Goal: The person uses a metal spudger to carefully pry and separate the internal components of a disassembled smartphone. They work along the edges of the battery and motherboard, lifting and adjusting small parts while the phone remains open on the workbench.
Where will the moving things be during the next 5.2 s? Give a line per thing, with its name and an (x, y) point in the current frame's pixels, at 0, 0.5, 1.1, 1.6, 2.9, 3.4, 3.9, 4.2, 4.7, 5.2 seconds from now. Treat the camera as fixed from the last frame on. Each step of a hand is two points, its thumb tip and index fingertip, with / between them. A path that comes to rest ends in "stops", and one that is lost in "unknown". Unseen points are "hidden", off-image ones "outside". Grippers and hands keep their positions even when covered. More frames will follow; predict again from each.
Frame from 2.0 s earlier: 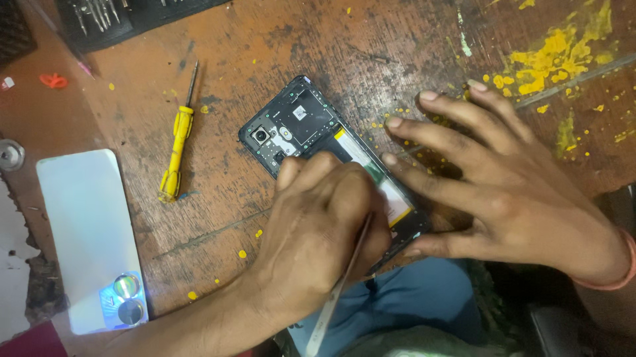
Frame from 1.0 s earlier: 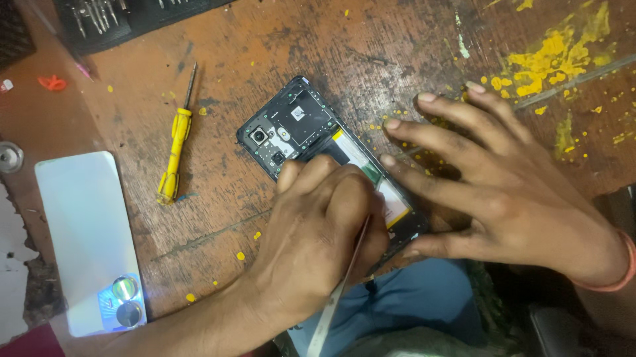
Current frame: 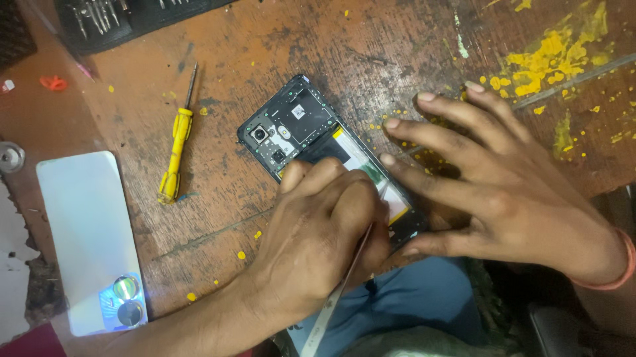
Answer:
metal tweezers: (347, 278) (340, 277) (302, 251) (307, 252) (347, 276) (349, 278) stops
left hand: (383, 235)/(371, 223) (381, 228)/(377, 213) (357, 194)/(333, 183) (364, 196)/(341, 185) (383, 228)/(369, 217) (395, 244)/(368, 229) (388, 230)/(370, 214) (405, 253)/(372, 234) (387, 227)/(370, 214) (388, 229)/(373, 213)
right hand: (410, 261)/(392, 171) (412, 260)/(394, 168) (424, 198)/(410, 173) (419, 192)/(401, 165) (415, 256)/(409, 192) (417, 257)/(409, 194) (415, 249)/(411, 190) stops

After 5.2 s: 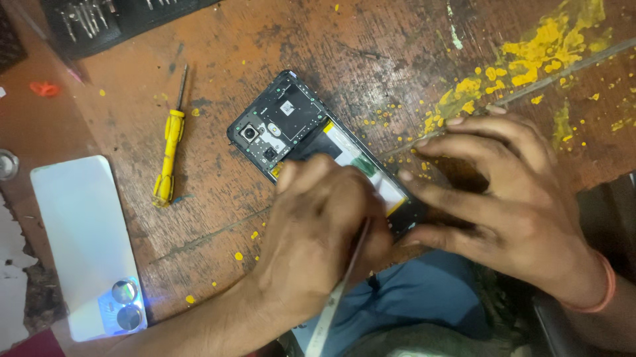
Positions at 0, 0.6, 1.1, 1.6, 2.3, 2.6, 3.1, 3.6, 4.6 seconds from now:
metal tweezers: (346, 278) (349, 277) (342, 273) (349, 276) (350, 280) (350, 280) (345, 277) (352, 265) (359, 288)
opened black smartphone: (327, 168) (327, 166) (326, 166) (327, 165) (327, 167) (327, 167) (324, 166) (325, 163) (349, 188)
left hand: (385, 224)/(368, 208) (398, 244)/(364, 226) (390, 217)/(360, 205) (398, 235)/(362, 218) (393, 237)/(368, 226) (397, 249)/(363, 233) (405, 242)/(369, 218) (388, 226)/(368, 208) (400, 249)/(390, 235)
right hand: (412, 247)/(406, 188) (414, 244)/(406, 187) (414, 245)/(407, 186) (413, 245)/(405, 185) (415, 247)/(406, 188) (413, 243)/(406, 188) (418, 240)/(410, 186) (415, 229)/(415, 179) (384, 148)/(335, 108)

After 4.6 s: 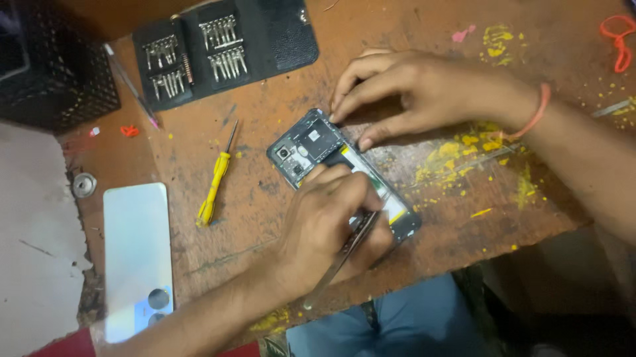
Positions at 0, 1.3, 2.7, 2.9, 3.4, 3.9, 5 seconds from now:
opened black smartphone: (343, 184) (330, 172) stops
left hand: (377, 227)/(368, 210) (367, 214)/(362, 203) (372, 221)/(364, 211) (371, 216)/(365, 203) (374, 226)/(365, 219) (372, 219)/(365, 209) (377, 229)/(371, 220)
right hand: (369, 155)/(336, 127) (374, 172)/(329, 130) stops

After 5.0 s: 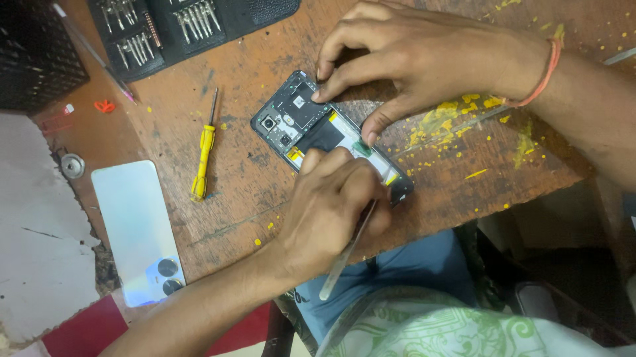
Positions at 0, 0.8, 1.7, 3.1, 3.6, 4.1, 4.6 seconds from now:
metal tweezers: (355, 240) (357, 240) (356, 244) (312, 203) (347, 222) stops
left hand: (383, 210)/(375, 201) (383, 203)/(377, 193) (387, 211)/(379, 204) (349, 158)/(328, 155) (380, 185)/(366, 175) (382, 190)/(370, 177) (383, 198)/(375, 183)
right hand: (379, 145)/(327, 103) (377, 144)/(327, 103) (380, 144)/(329, 103) (423, 224)/(417, 190) (409, 176)/(411, 161) (406, 170)/(416, 156) (441, 163)/(456, 139)

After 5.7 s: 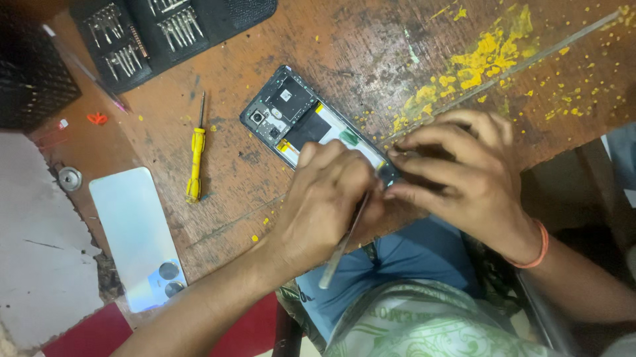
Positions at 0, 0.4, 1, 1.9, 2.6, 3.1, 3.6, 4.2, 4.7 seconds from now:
left hand: (378, 201)/(368, 192) (380, 196)/(369, 187) (376, 192)/(365, 179) (378, 199)/(366, 191) (378, 194)/(363, 186) (373, 190)/(362, 181) (374, 198)/(363, 184) (380, 200)/(368, 194) (375, 190)/(362, 178)

